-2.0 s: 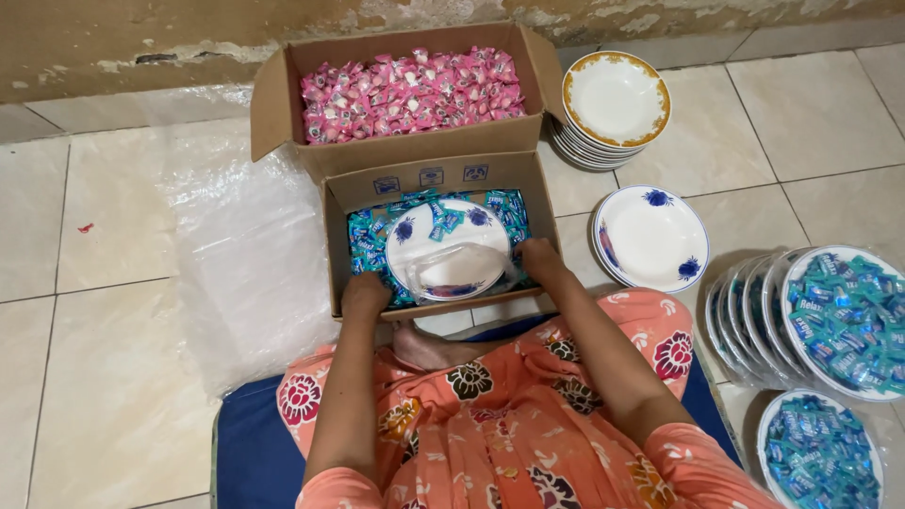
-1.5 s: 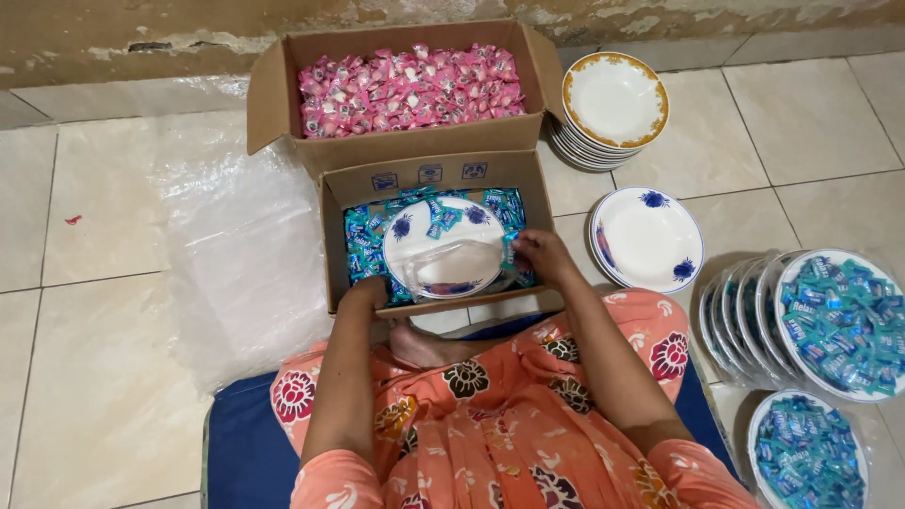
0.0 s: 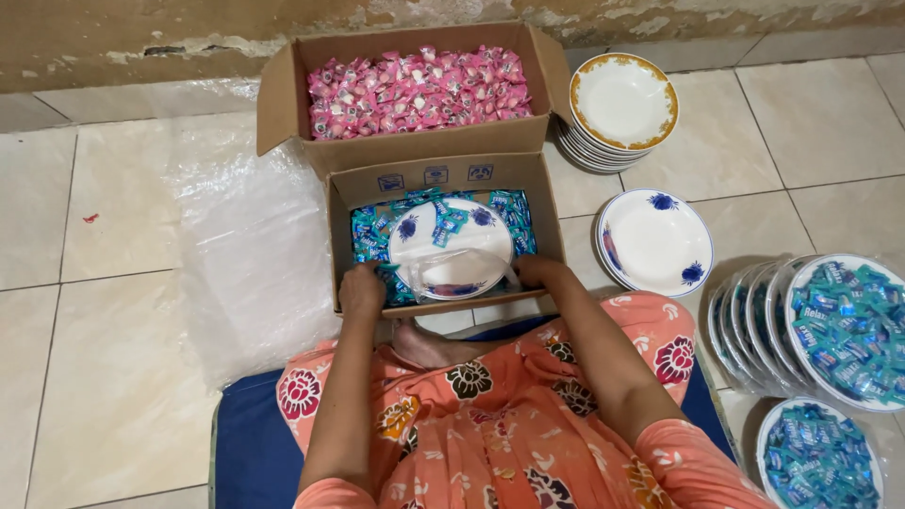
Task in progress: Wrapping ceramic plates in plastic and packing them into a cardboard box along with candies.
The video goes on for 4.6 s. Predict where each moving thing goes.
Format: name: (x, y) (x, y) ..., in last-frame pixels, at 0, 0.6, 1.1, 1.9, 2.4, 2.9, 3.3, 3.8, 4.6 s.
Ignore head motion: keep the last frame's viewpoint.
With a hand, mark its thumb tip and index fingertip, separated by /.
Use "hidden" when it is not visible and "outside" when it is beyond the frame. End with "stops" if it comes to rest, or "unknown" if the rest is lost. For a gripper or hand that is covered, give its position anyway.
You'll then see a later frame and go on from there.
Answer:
teal wrapped candy: (376, 267) (455, 266) hidden hidden hidden hidden hidden hidden hidden
teal wrapped candy: hidden hidden hidden (485, 265) (449, 255) hidden hidden hidden hidden
left hand: (369, 278)/(382, 266) (441, 281)/(455, 258) (381, 260)/(385, 246) (379, 290)/(378, 291) (367, 276)/(368, 279) (439, 278)/(446, 264) (435, 280)/(443, 274) (397, 313)/(392, 305) (379, 315)/(379, 303)
right hand: (517, 283)/(516, 283) (517, 290)/(515, 286) (513, 262)/(508, 259) (486, 273)/(475, 260) (479, 259)/(463, 245) (509, 271)/(507, 264) (509, 283)/(512, 279) (507, 289)/(507, 284) (523, 241)/(520, 235)

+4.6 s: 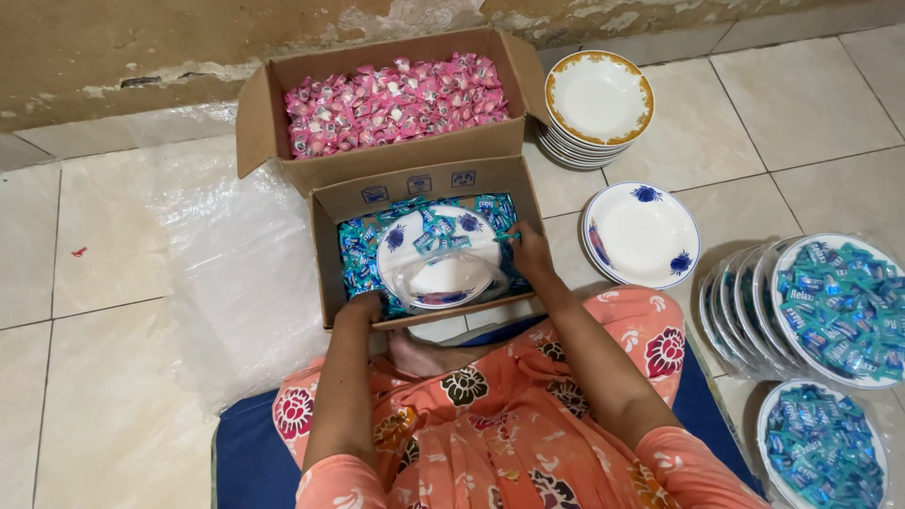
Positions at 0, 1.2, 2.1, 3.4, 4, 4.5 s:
teal wrapped candy: (506, 238) (443, 267) hidden hidden hidden hidden
left hand: (374, 322)/(374, 311) (366, 289)/(367, 293) (441, 283)/(448, 269) (381, 314)/(376, 308) (365, 286)/(369, 282) (365, 283)/(366, 273)
right hand: (511, 241)/(509, 235) (503, 259)/(505, 258) (514, 256)/(514, 259) (466, 285)/(459, 273) (506, 287)/(506, 281) (507, 270)/(506, 263)

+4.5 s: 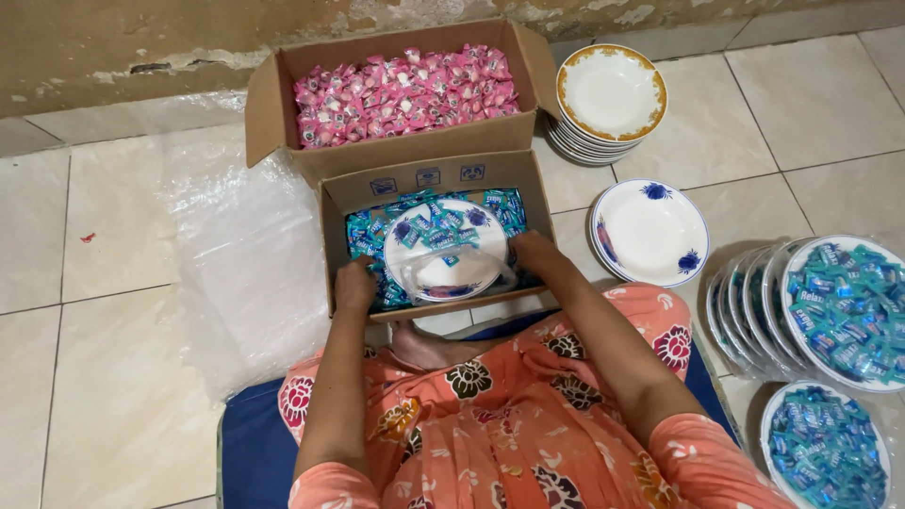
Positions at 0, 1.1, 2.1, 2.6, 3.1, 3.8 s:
left hand: (372, 276)/(373, 266) (433, 275)/(441, 257) (385, 314)/(385, 306) (373, 293)/(374, 297) (371, 291)/(377, 279) (430, 281)/(442, 266)
right hand: (514, 266)/(513, 259) (518, 239)/(512, 227) (518, 281)/(514, 270) (527, 269)/(513, 260) (531, 259)/(516, 243) (517, 259)/(521, 251)

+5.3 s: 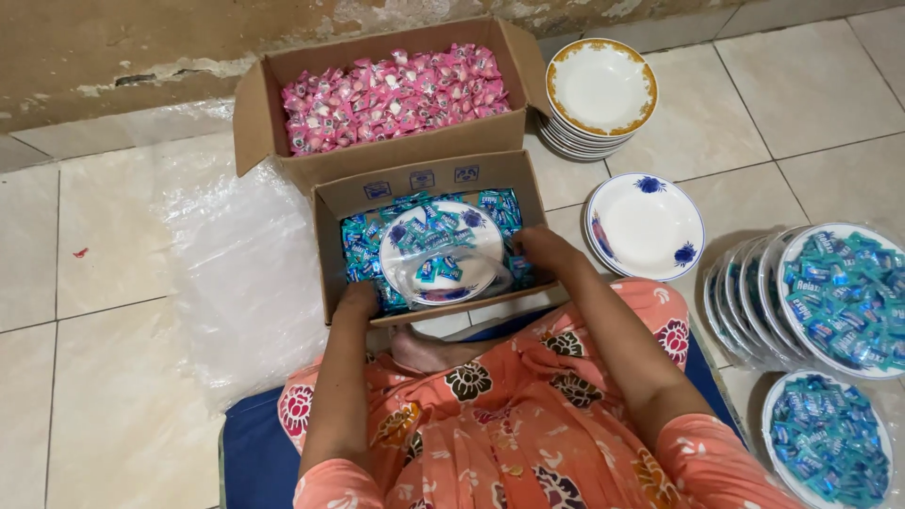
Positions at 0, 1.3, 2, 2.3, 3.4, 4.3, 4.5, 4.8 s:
teal wrapped candy: hidden (388, 275) (433, 261) hidden hidden hidden hidden hidden
teal wrapped candy: hidden hidden hidden hidden hidden (361, 274) (367, 277) (417, 270)
left hand: (369, 290)/(369, 295) (391, 284)/(390, 268) (431, 270)/(433, 253) (376, 302)/(373, 288) (368, 286)/(364, 284) (366, 290)/(362, 269) (379, 284)/(374, 265) (421, 279)/(424, 259)
right hand: (525, 258)/(518, 256) (469, 277)/(459, 266) (511, 227)/(502, 215) (510, 266)/(508, 262) (517, 253)/(512, 245) (469, 272)/(462, 261) (472, 270)/(459, 259) (504, 236)/(492, 227)

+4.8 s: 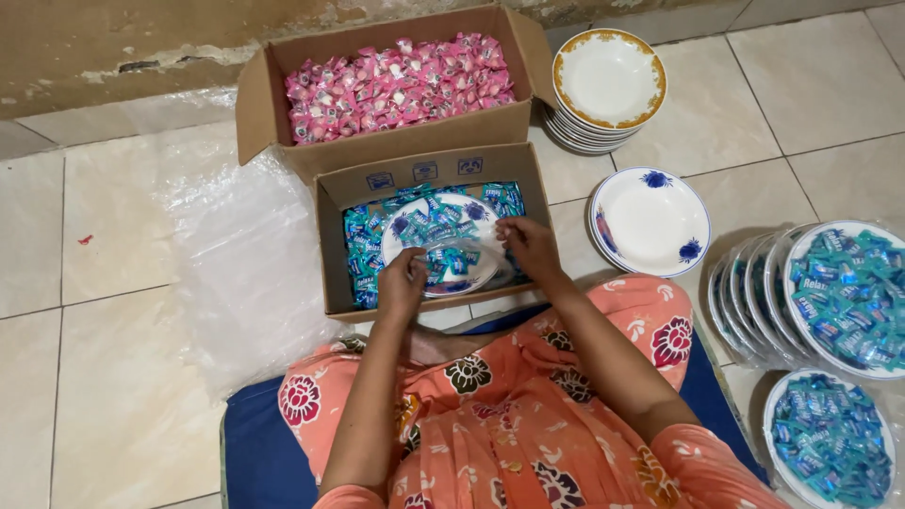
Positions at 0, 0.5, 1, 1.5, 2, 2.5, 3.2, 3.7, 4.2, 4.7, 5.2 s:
teal wrapped candy: hidden hidden hidden (521, 238) (533, 230) (531, 229) (473, 265) hidden hidden hidden hidden
teal wrapped candy: hidden hidden hidden hidden hidden (391, 271) (409, 257) hidden hidden hidden hidden
left hand: (423, 274)/(426, 253) (388, 263)/(373, 257) (378, 282)/(380, 289) (375, 288)/(374, 289) (382, 294)/(381, 294) (389, 281)/(391, 271) (405, 260)/(412, 247) (410, 303)/(393, 279) (388, 304)/(387, 299) (378, 291)/(377, 295) (381, 293)/(381, 293)
right hand: (507, 231)/(495, 223) (513, 265)/(511, 261) (511, 263)/(515, 269) (528, 246)/(512, 235) (526, 237)/(520, 221) (525, 235)/(522, 220) (483, 267)/(467, 256) (506, 224)/(497, 213) (510, 270)/(513, 271) (529, 247)/(514, 229) (531, 242)/(521, 216)

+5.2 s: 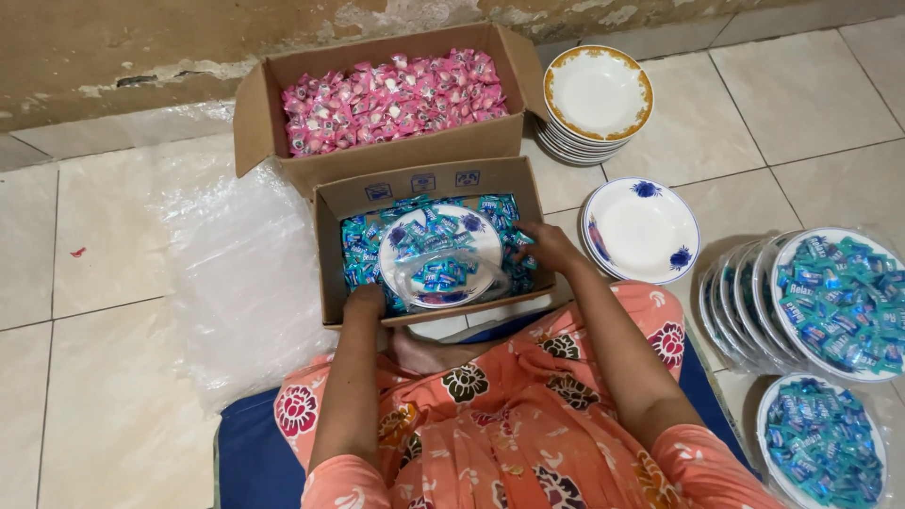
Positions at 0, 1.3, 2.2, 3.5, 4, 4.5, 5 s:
left hand: (375, 301)/(375, 302) (373, 294)/(378, 295) (421, 285)/(429, 266) (371, 297)/(372, 295) (368, 290)/(368, 283) (415, 276)/(420, 268) (419, 274)/(430, 265)
right hand: (523, 249)/(513, 224) (520, 243)/(510, 223) (526, 240)/(517, 220) (506, 279)/(509, 279) (519, 260)/(506, 250) (518, 256)/(514, 240) (500, 260)/(501, 249)

